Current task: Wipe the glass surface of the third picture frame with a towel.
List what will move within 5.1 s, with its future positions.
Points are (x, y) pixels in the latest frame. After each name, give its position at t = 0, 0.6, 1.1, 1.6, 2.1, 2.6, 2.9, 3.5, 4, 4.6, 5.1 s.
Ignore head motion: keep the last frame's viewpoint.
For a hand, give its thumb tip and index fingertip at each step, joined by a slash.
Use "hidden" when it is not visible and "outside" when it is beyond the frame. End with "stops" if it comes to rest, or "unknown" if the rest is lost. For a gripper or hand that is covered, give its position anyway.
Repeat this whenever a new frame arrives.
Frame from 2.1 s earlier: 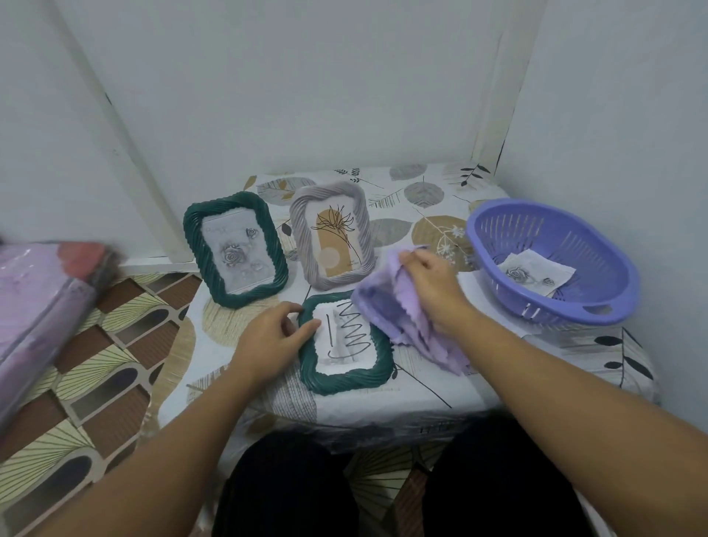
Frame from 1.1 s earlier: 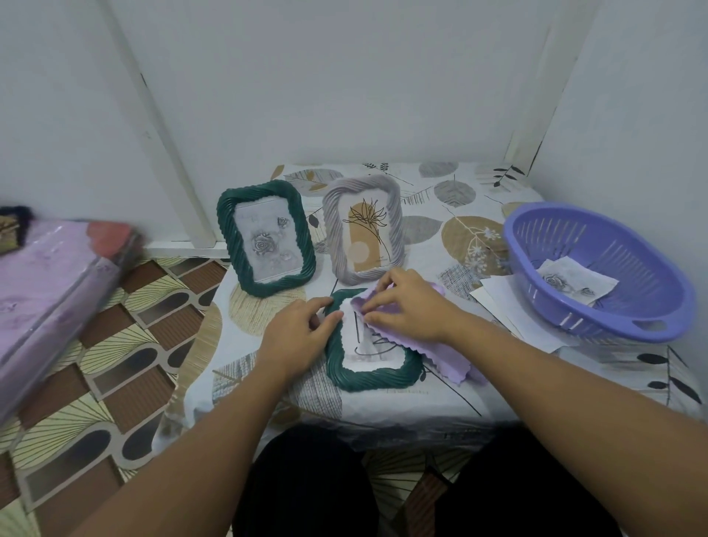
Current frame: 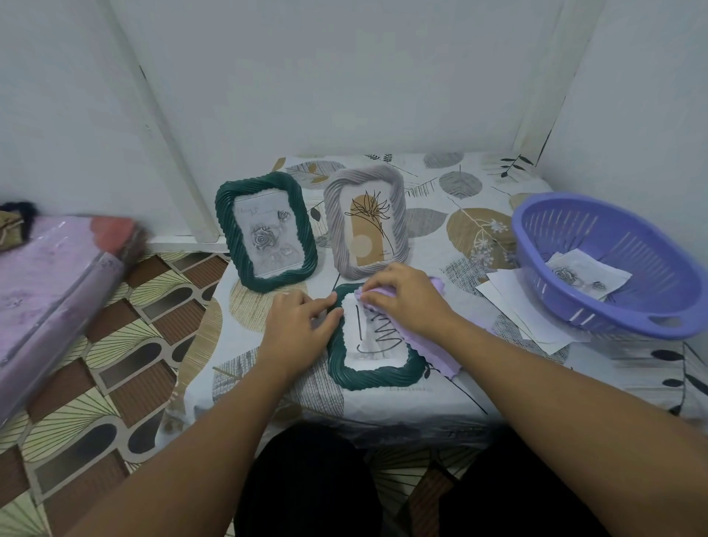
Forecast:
lilac towel: (427, 345) (425, 345) (423, 345) (427, 349) (426, 354) (432, 357) (434, 359) (435, 363) (436, 359) (437, 359) (436, 343)
right hand: (360, 293)/(363, 294) (351, 298)/(347, 290) (351, 301)/(354, 299) (355, 302)/(355, 301) (350, 307)/(350, 304) (353, 311)/(353, 309) (357, 317)/(355, 315) (357, 330)/(355, 327) (356, 329)/(354, 325) (357, 320)/(357, 318) (376, 285)/(376, 286)

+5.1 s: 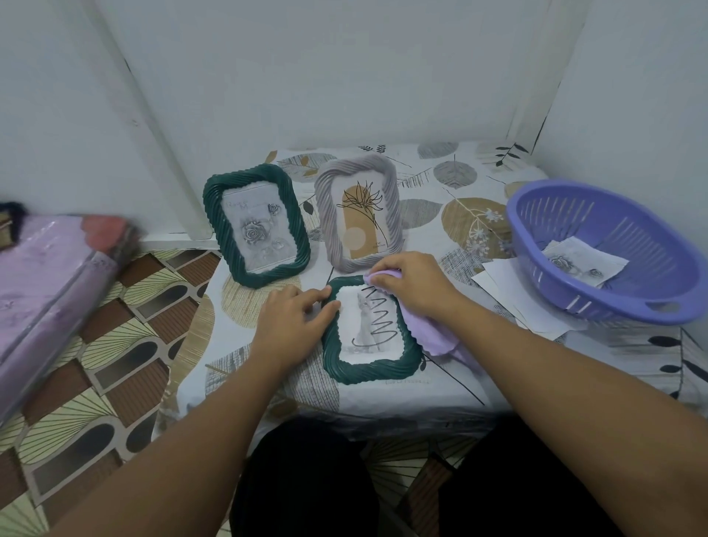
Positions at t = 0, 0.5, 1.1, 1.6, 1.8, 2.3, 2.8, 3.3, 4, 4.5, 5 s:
lilac towel: (431, 334) (429, 334) (425, 340) (427, 343) (426, 344) (427, 346) (433, 348) (440, 346) (437, 354) stops
right hand: (370, 277)/(370, 279) (365, 281)/(363, 283) (364, 284)/(361, 286) (374, 281)/(373, 282) (377, 280)/(372, 285) (374, 285)/(368, 288) (371, 296)/(366, 297) (385, 290)/(380, 293) (387, 296)/(379, 300) (376, 304)/(372, 304) (374, 302)/(372, 302)

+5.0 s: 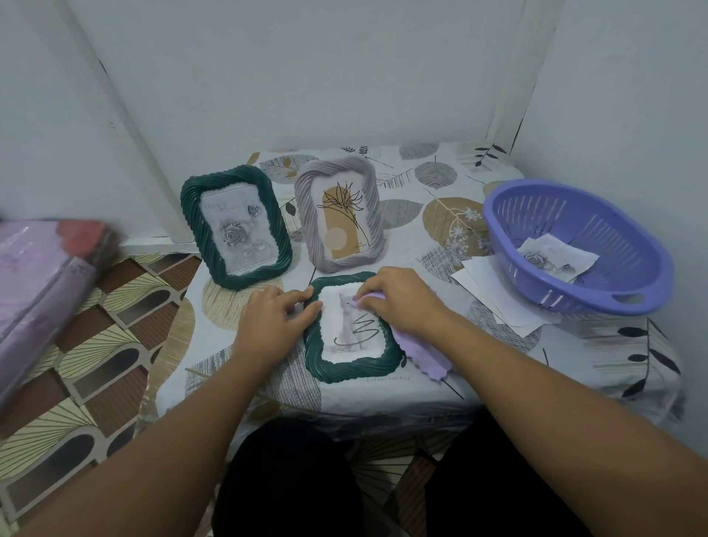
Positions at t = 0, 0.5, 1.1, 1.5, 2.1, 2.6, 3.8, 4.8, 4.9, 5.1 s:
lilac towel: (423, 350) (429, 352) (429, 354) (429, 354) (426, 352) (431, 356) (436, 353) (432, 358) (431, 360) (441, 352)
right hand: (356, 301)/(353, 301) (374, 305)/(367, 311) (367, 305)/(361, 308) (363, 308)/(360, 309) (360, 302)/(356, 303) (361, 313)/(357, 312) (377, 315)/(370, 317) (365, 317)/(359, 316) (358, 327)/(354, 326) (371, 304)/(369, 302)

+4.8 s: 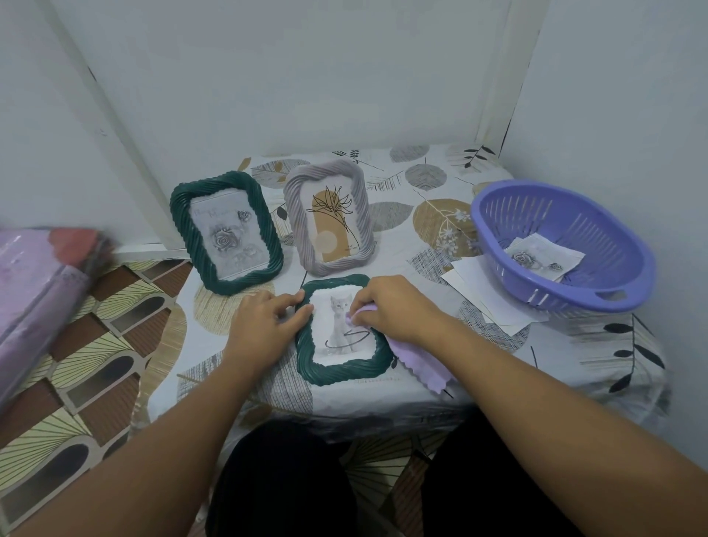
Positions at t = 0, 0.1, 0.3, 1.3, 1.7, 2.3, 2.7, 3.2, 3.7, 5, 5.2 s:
lilac towel: (423, 359) (421, 360) (432, 352) (433, 350) (437, 351) (419, 352) (425, 351) (429, 356) (428, 357) (432, 367) (430, 365)
right hand: (355, 319)/(350, 318) (349, 329)/(345, 328) (362, 306)/(359, 304) (364, 323)/(359, 322) (362, 329)/(360, 326) (343, 326)/(339, 323) (351, 325)/(349, 323) (373, 317)/(369, 316) (371, 309)/(367, 306) (358, 339)/(355, 334) (354, 331)/(353, 326)

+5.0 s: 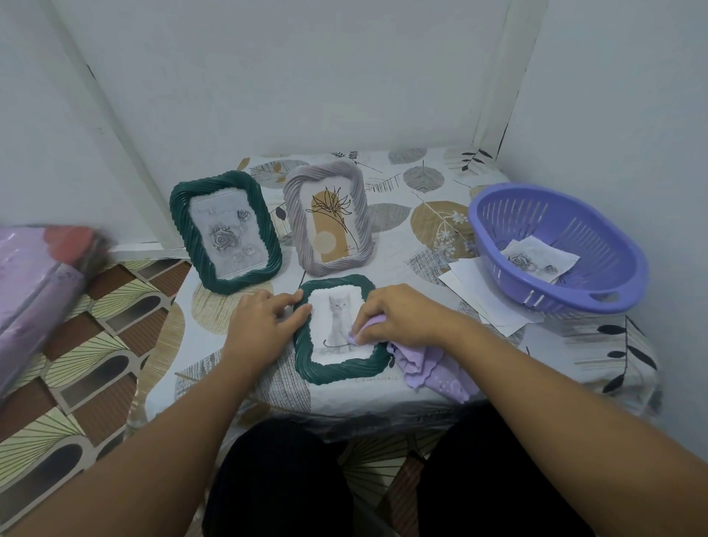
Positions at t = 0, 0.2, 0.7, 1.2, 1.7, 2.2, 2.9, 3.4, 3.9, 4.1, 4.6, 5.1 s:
lilac towel: (429, 367) (427, 365) (432, 366) (426, 366) (433, 371) (429, 363) (421, 358) (398, 357) (423, 359) (430, 367) (440, 348) (440, 348)
left hand: (306, 304)/(301, 294) (306, 304)/(301, 294) (306, 303)/(301, 293) (306, 303)/(301, 293) (307, 304)/(301, 293) (306, 303)/(301, 292) (305, 303)/(300, 293) (306, 304)/(301, 291) (306, 302)/(301, 293) (306, 303)/(301, 294) (311, 302)/(303, 291) (310, 298)/(300, 313)
right hand: (356, 339)/(353, 334) (353, 331)/(351, 325) (353, 335)/(352, 329) (347, 333)/(346, 327) (351, 348)/(349, 342) (344, 344)/(338, 339) (331, 337)/(327, 333) (313, 321)/(312, 319) (351, 293)/(351, 296) (358, 318)/(356, 317) (403, 271)/(415, 275) (364, 282)/(381, 280)

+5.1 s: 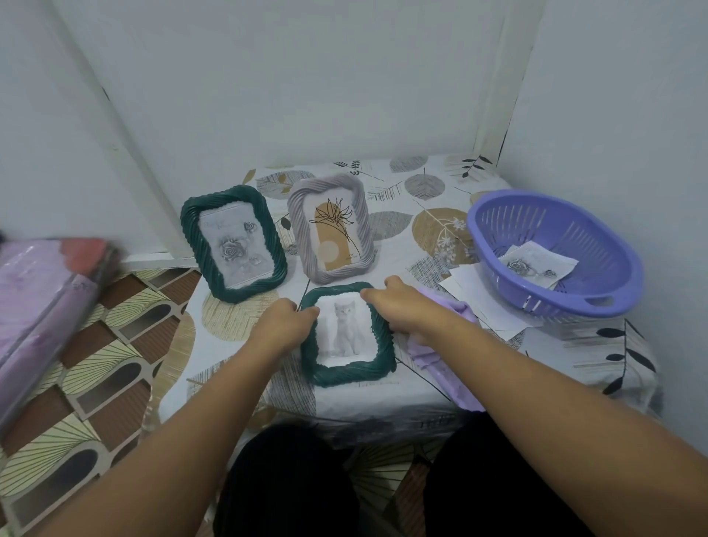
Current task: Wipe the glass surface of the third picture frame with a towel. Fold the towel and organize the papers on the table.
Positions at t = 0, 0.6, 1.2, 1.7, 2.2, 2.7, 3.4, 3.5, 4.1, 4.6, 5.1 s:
lilac towel: (442, 352) (442, 352) (442, 352) (442, 352) (442, 352) (442, 352) (436, 347) (428, 337) (373, 315) (371, 299) (357, 296)
green frame with cat picture: (346, 333) (367, 296) (423, 209) (424, 218) stops
left hand: (314, 306)/(305, 320) (337, 246)/(356, 261) (405, 152)/(421, 179) (404, 167)/(426, 189) (401, 167)/(415, 197) (399, 173)/(389, 170) (391, 291)/(390, 291) (398, 299)/(391, 299) (333, 295)/(327, 283) (334, 273)/(332, 275) (310, 294)/(300, 302)
right hand: (366, 290)/(383, 287) (412, 222)/(377, 257) (455, 152)/(448, 174) (458, 182)/(453, 175) (456, 201)/(456, 171) (458, 203)/(461, 173) (415, 298)/(416, 292) (397, 283)/(401, 280) (344, 351)/(353, 305) (374, 244)/(371, 250) (395, 230)/(392, 240)

